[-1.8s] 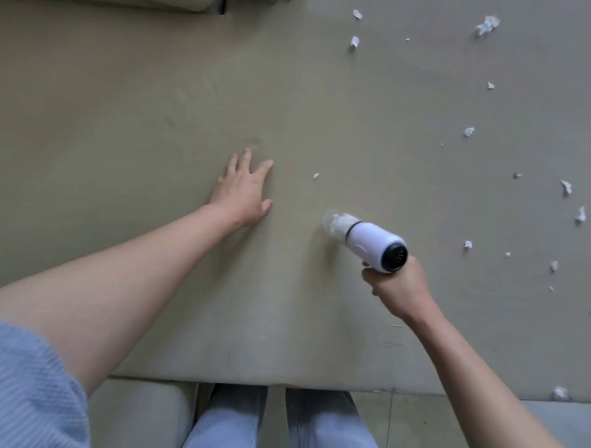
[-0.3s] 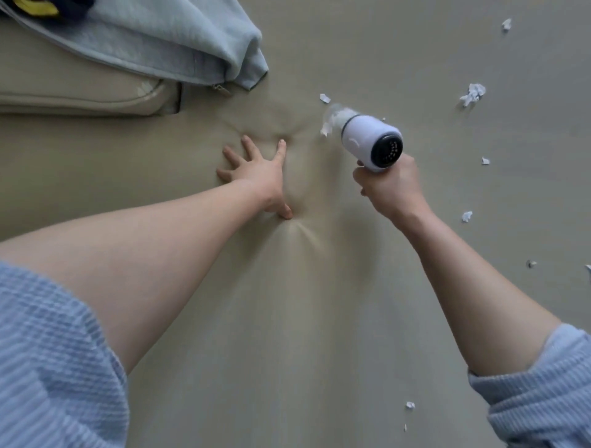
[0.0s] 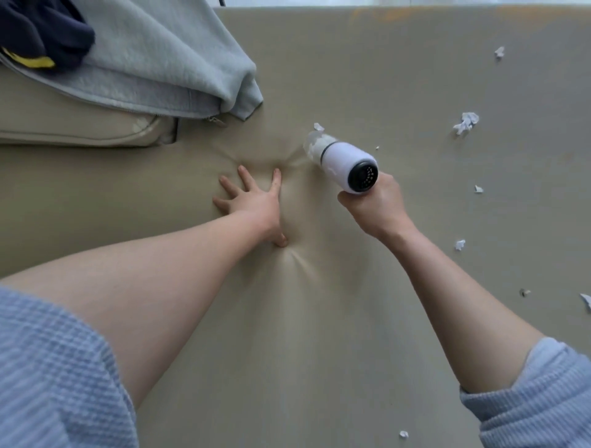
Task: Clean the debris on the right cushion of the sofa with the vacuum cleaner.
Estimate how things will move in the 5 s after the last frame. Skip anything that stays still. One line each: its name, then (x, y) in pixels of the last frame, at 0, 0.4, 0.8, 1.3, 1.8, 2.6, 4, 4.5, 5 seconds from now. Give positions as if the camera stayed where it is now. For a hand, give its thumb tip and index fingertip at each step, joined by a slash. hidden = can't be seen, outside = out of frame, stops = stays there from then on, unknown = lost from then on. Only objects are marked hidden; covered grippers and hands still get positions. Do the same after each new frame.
white handheld vacuum cleaner: (345, 165) (402, 161) (400, 218) (409, 383) outside outside outside outside outside
left hand: (287, 242)/(277, 167) (287, 242)/(277, 168) (288, 244)/(280, 168) (300, 266)/(310, 234) (338, 392)/(359, 332) outside/(434, 426) outside outside outside
right hand: (347, 195)/(354, 195) (396, 189)/(399, 195) (396, 249)/(398, 252) (408, 417)/(418, 426) outside outside outside outside outside

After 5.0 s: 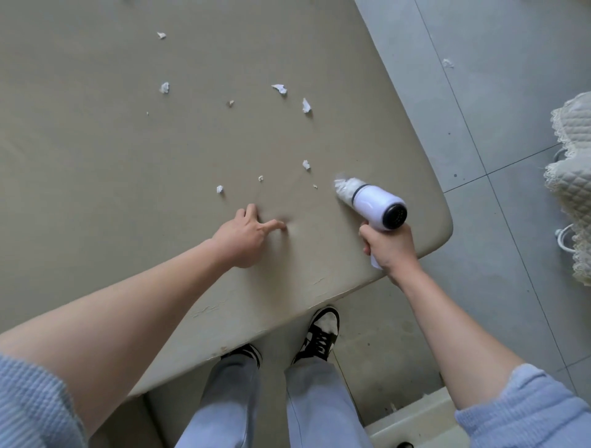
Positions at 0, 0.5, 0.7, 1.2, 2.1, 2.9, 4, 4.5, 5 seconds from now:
white handheld vacuum cleaner: (376, 205) (337, 193) (301, 205) (222, 202) (300, 80) (187, 63) (163, 19) outside outside
left hand: (257, 238)/(282, 219) (183, 194)/(182, 162) (185, 210)/(177, 161) (139, 186)/(171, 157) (198, 132)/(115, 109) (193, 134)/(117, 110) (117, 70)/(69, 25) (121, 75)/(76, 35) (120, 74)/(79, 36)
right hand: (365, 234)/(367, 235) (330, 219)/(336, 224) (298, 232)/(302, 235) (217, 227)/(227, 229) (292, 113)/(293, 116) (200, 93)/(200, 93) (173, 50)/(177, 54) outside outside

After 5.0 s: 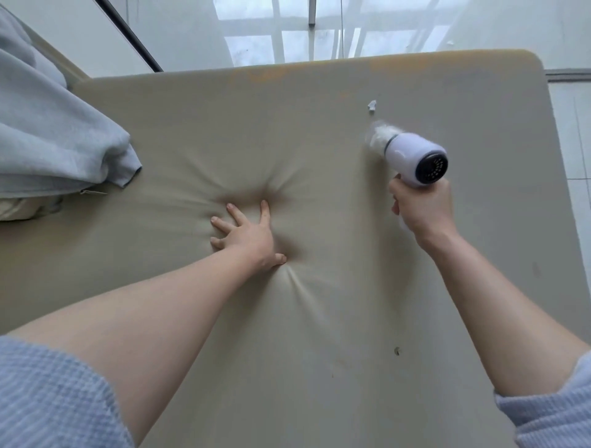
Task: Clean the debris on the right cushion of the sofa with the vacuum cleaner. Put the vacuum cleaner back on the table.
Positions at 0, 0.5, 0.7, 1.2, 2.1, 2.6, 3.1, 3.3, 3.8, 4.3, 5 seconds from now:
white handheld vacuum cleaner: (412, 157) (379, 130) (443, 136) (454, 293) outside outside outside outside outside outside outside
left hand: (288, 256)/(263, 201) (288, 253)/(262, 200) (288, 254)/(262, 200) (289, 258)/(262, 200) outside/(368, 408) outside outside outside outside outside outside
right hand: (396, 187)/(395, 193) (379, 158)/(380, 165) (433, 162)/(435, 173) (445, 321)/(450, 324) outside outside outside outside outside outside outside

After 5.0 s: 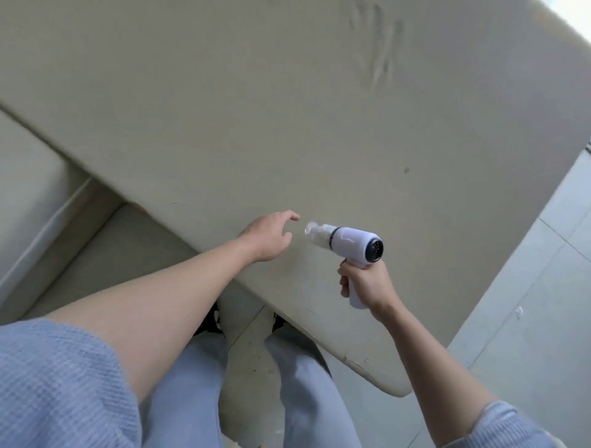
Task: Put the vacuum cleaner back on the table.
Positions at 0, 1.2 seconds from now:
white handheld vacuum cleaner: (353, 245) outside
left hand: (287, 232)/(296, 217) outside
right hand: (344, 274)/(345, 277) outside

